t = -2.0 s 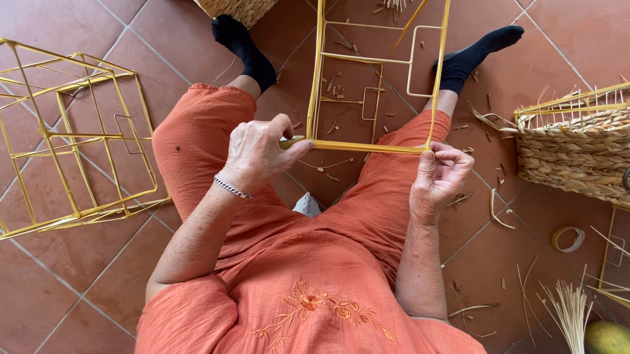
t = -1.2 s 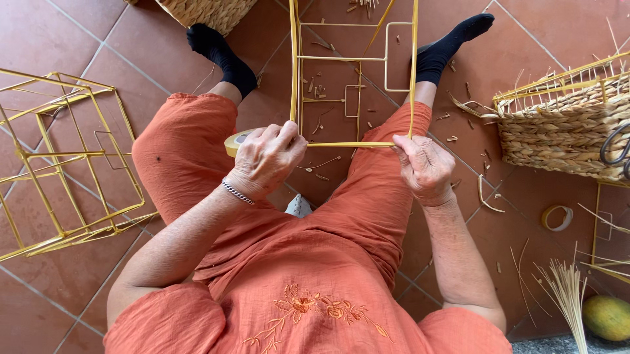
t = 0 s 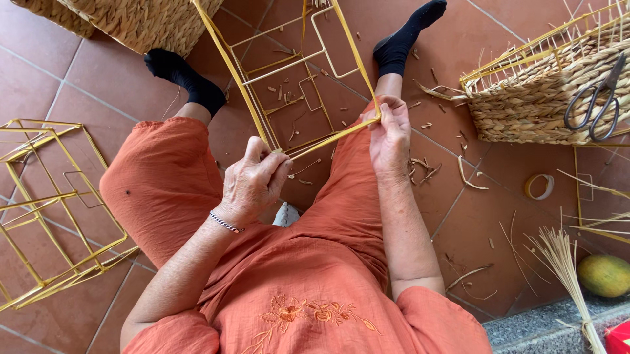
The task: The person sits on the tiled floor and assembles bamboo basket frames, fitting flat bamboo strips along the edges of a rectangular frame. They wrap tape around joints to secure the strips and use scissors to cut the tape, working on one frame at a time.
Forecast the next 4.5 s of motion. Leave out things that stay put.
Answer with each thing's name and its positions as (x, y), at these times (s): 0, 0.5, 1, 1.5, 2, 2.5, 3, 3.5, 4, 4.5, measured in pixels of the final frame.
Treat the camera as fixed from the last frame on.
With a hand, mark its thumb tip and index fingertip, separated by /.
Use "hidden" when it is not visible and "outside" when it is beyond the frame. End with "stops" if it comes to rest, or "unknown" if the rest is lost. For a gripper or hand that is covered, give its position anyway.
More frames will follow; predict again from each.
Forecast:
yellow rectangular basket frame: (293, 74) (291, 69) (292, 69) (292, 60) (292, 60) (296, 72) (306, 60) (295, 60) (290, 79) (282, 68)
roll of yellow tape: hidden hidden hidden (252, 176) (258, 176) (264, 176) (270, 177) (265, 171) (255, 166) hidden
black metal scissors: (598, 100) (598, 100) (598, 100) (598, 100) (598, 100) (598, 100) (596, 95) (589, 108) (408, 180) (307, 208)
left hand: (292, 164)/(286, 161) (293, 164)/(288, 160) (292, 166)/(289, 160) (308, 160)/(300, 159) (301, 168)/(299, 166) (287, 172)/(281, 169) (288, 173)/(286, 168) (284, 172)/(279, 153) (276, 166)/(261, 136) (278, 159)/(266, 160)
right hand: (386, 106)/(383, 102) (349, 132)/(343, 130) (349, 132)/(346, 127) (354, 123)/(350, 116) (363, 118)/(352, 114) (430, 106)/(420, 115) (570, 115)/(591, 109) (574, 123)/(606, 108) (453, 200)/(400, 162) (337, 231)/(320, 185)

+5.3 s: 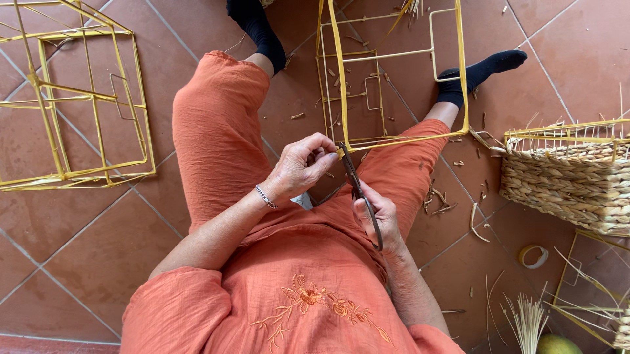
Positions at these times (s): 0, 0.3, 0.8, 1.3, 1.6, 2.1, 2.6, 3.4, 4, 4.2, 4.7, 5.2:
yellow rectangular basket frame: (390, 67) (392, 69) (392, 69) (392, 69) (392, 69) (392, 69) (392, 69) (385, 58) stops
roll of yellow tape: hidden hidden (286, 174) (309, 182) (325, 187) (325, 174) (324, 134) hidden hidden hidden (278, 86) (280, 89)
black metal scissors: (360, 195) (353, 211) (587, 202) outside outside outside stops
left hand: (334, 158)/(332, 154) (323, 167)/(320, 165) (302, 178)/(303, 174) (334, 185)/(334, 180) (339, 187)/(341, 181) (333, 185)/(335, 171) (291, 159)/(302, 142) (339, 66)/(317, 53) (341, 64)/(338, 48) (347, 70)/(338, 61) (344, 70)/(341, 67) (350, 70)/(346, 67)
right hand: (357, 204)/(354, 176) (344, 222)/(350, 182) (551, 209)/(588, 202) outside (520, 164)/(517, 157) (345, 179)/(347, 175) (383, 115)/(381, 115) (442, 53)/(448, 55) (432, 54)/(436, 52) (424, 51)/(426, 52) (417, 55)/(421, 44) (411, 62)/(418, 58)

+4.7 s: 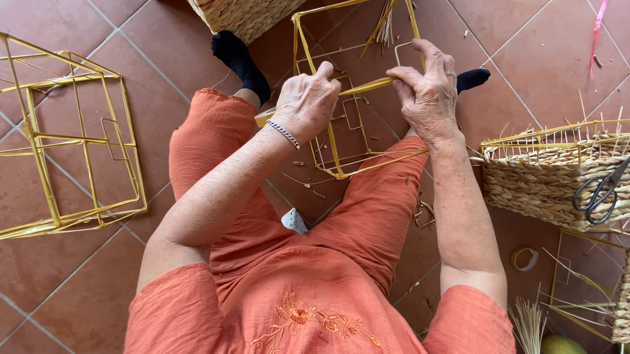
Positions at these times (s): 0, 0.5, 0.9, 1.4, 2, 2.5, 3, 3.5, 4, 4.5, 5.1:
yellow rectangular basket frame: (362, 88) (364, 90) (367, 86) (366, 87) (343, 105) (359, 101) (369, 90) (360, 77) (352, 73) stops
roll of yellow tape: (266, 119) (269, 122) (277, 119) (271, 121) (291, 118) (308, 116) (307, 119) (305, 115) (306, 105) stops
black metal scissors: (602, 192) (602, 192) (602, 192) (602, 192) (602, 192) (600, 191) (595, 186) (470, 136) (312, 125) (316, 120) (312, 119)
left hand: (328, 101)/(325, 98) (333, 101)/(329, 98) (344, 97)/(332, 96) (335, 97)/(329, 92) (318, 110)/(305, 107) (304, 111)/(301, 80) (321, 103)/(316, 97) (317, 94)/(314, 95) (314, 91)/(311, 89) (314, 92)/(310, 91) (313, 93)/(308, 93)
right hand: (393, 84)/(395, 74) (388, 90)/(394, 86) (368, 87)/(362, 81) (399, 80)/(399, 80) (410, 113)/(420, 95) (592, 201)/(595, 194) (576, 184)/(596, 180) (510, 147)/(452, 122) (357, 120)/(337, 132) (344, 119)/(336, 126) (350, 114)/(340, 120)

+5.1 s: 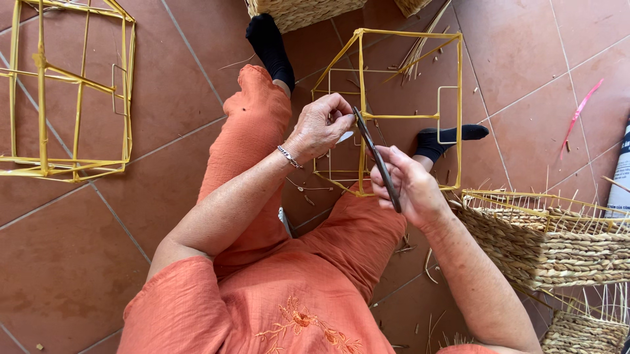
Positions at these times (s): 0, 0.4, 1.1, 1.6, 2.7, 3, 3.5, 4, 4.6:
yellow rectangular basket frame: (392, 114) (392, 114) (395, 124) (395, 124) (387, 130) (397, 137) (388, 153) (389, 156) (382, 158)
roll of yellow tape: (341, 132) (343, 133) (343, 142) (337, 166) (304, 110) (317, 136) (316, 190) (290, 186) (308, 206)
black metal scissors: (377, 159) (386, 163) (428, 174) (440, 204) (543, 261) (566, 278) stops
left hand: (353, 119)/(348, 117) (355, 123)/(350, 120) (349, 141)/(345, 139) (359, 140)/(356, 140) (341, 138)/(342, 138) (356, 165)/(353, 163) (357, 217)/(355, 211) (336, 209)/(334, 206) (316, 207)/(315, 206)
right hand: (390, 154)/(373, 154) (392, 140)/(368, 159) (441, 175)/(405, 162) (432, 210)/(418, 183) (543, 242)/(547, 242) (505, 230)/(506, 224) (375, 209)/(381, 204) (385, 215)/(394, 212) (399, 225)/(409, 228)

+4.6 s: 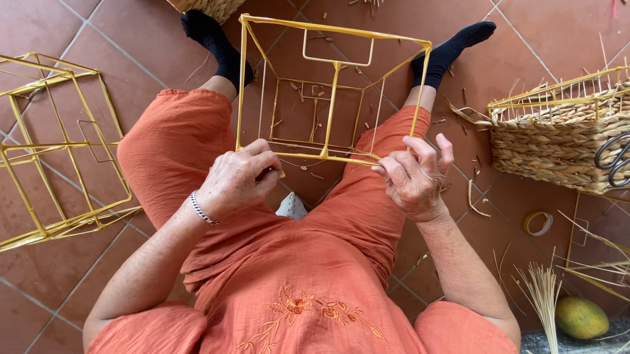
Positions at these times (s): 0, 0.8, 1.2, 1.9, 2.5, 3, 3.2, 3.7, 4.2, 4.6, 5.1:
yellow rectangular basket frame: (330, 96) (332, 91) (332, 67) (317, 79) (287, 76) (312, 101) (318, 98) (326, 102) stops
roll of yellow tape: (266, 174) (251, 161) (269, 118) (318, 171) (287, 153) (261, 110) (271, 102) (301, 145) (321, 157) (336, 151) (336, 123)
left hand: (275, 172)/(273, 171) (263, 159)/(259, 159) (276, 107)/(272, 106) (323, 172)/(318, 166) (288, 140)/(284, 141) (246, 71)/(247, 73) (260, 64)/(259, 67) (300, 132)/(302, 132) (326, 162)/(329, 152) (328, 179)/(327, 155) (339, 118)/(338, 125)
right hand: (376, 162)/(388, 161) (384, 155)/(403, 153) (402, 112)/(414, 107) (342, 103)/(346, 72) (359, 99)/(374, 77) (372, 125)/(367, 118) (369, 130)/(366, 118) (370, 128)/(383, 112) (337, 155)/(339, 152) (371, 130)/(371, 132) (378, 102)/(380, 104)

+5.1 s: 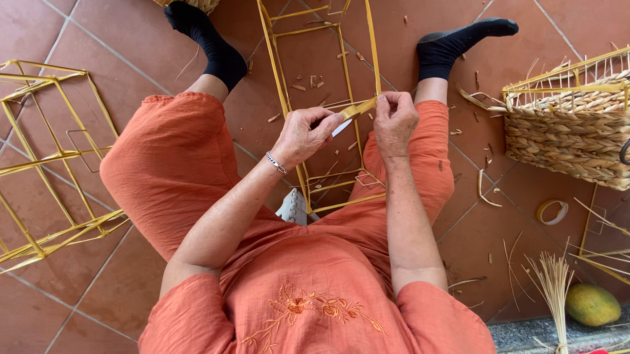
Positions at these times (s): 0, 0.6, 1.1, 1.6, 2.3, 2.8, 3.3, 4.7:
yellow rectangular basket frame: (323, 102) (323, 102) (325, 102) (324, 100) (326, 101) (329, 96) (329, 94) (329, 86)
roll of yellow tape: (337, 122) (328, 118) (274, 128) (232, 135) (242, 123) (247, 124) (248, 129) (257, 138)
left hand: (339, 117)/(339, 123) (332, 119)/(334, 116) (302, 115)/(280, 113) (293, 113)/(268, 111) (296, 115)/(288, 115) (294, 112)/(292, 111) (297, 114)/(292, 113) (300, 116)/(297, 117)
right hand: (382, 94)/(384, 97) (383, 92)/(397, 87) (380, 91)/(388, 95) (379, 91)/(383, 94) (374, 101)/(376, 101) (378, 93)/(380, 99) (329, 103)/(329, 93) (376, 49)/(375, 48)

